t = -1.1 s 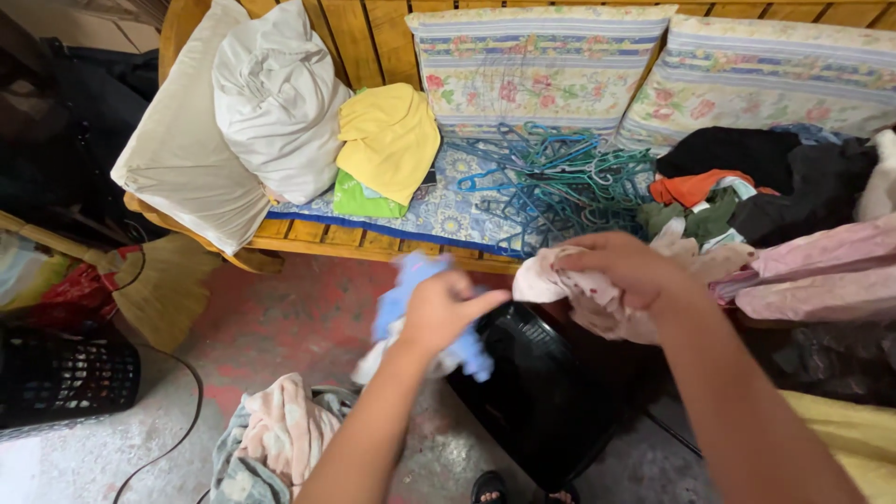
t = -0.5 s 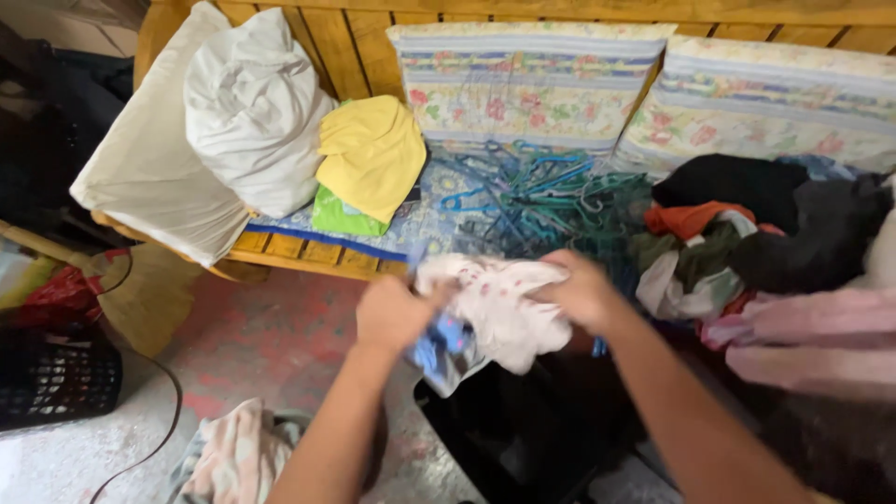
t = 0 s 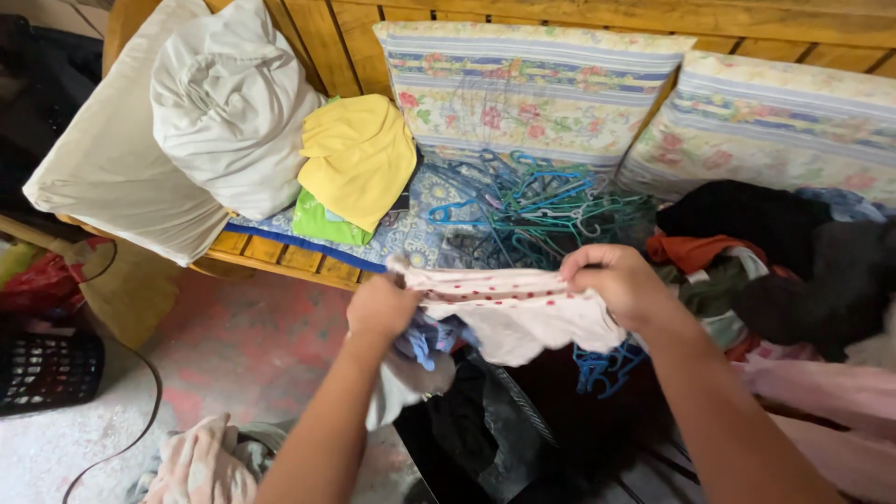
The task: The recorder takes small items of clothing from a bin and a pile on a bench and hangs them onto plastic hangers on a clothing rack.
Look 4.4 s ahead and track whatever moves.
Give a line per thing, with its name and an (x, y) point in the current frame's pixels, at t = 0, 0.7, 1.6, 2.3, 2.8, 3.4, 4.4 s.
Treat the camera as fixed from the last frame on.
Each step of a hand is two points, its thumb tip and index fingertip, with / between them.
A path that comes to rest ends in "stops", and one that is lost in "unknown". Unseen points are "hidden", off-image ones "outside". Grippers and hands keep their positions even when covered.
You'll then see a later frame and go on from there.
pale pink baby shirt with red dots: (511, 308) (329, 136) (369, 120) (391, 157) (378, 198) (343, 221) (343, 221)
blue garment with pink dots: (431, 336) (372, 231) (402, 213) (379, 219) (271, 236) (398, 161) (432, 176)
white garment with black trim: (406, 382) (376, 261) (368, 250) (378, 256) (347, 250) (315, 243) (383, 228)
green plastic hanger: hidden (568, 183) (544, 167) (477, 165) (444, 156) hidden hidden
left hand: (421, 292)/(402, 289) (377, 180)/(370, 201) (420, 147)/(410, 159) (406, 161)/(386, 168) (256, 230)/(246, 215) (307, 187)/(290, 173) (398, 144)/(409, 147)
right hand: (573, 286)/(567, 277) (534, 182)/(557, 188) (595, 148)/(562, 182) (481, 161)/(499, 186) (439, 145)/(466, 164) (486, 132)/(494, 113) (584, 221)/(583, 231)

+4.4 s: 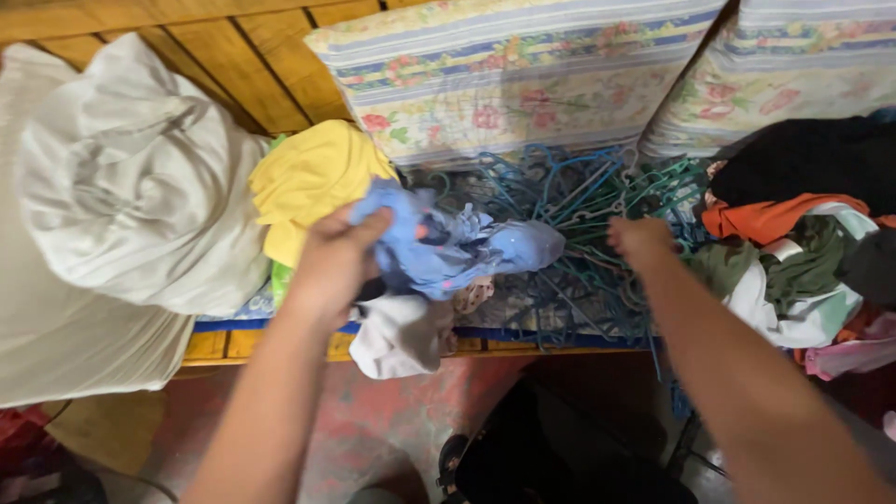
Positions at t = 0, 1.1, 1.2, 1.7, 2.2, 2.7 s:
blue garment with pink dots: (448, 245) (441, 242) (443, 252) (485, 259) (470, 283) (370, 249)
white garment with black trim: (399, 333) (389, 353) (390, 372) (423, 417) (421, 409) (356, 390)
pale lavender plastic hanger: (616, 238) (734, 112) (674, 111) (641, 72) (656, 75) (426, 83)
left hand: (393, 214)/(408, 213) (377, 178)/(402, 185) (361, 172)/(401, 181) (402, 181)/(439, 220) (424, 235)/(455, 248) (158, 173)/(168, 235)
right hand: (612, 219)/(613, 231) (739, 185)/(705, 192) (681, 161)/(640, 172) (735, 96)/(673, 125) (657, 172)/(615, 168) (561, 191)/(538, 202)

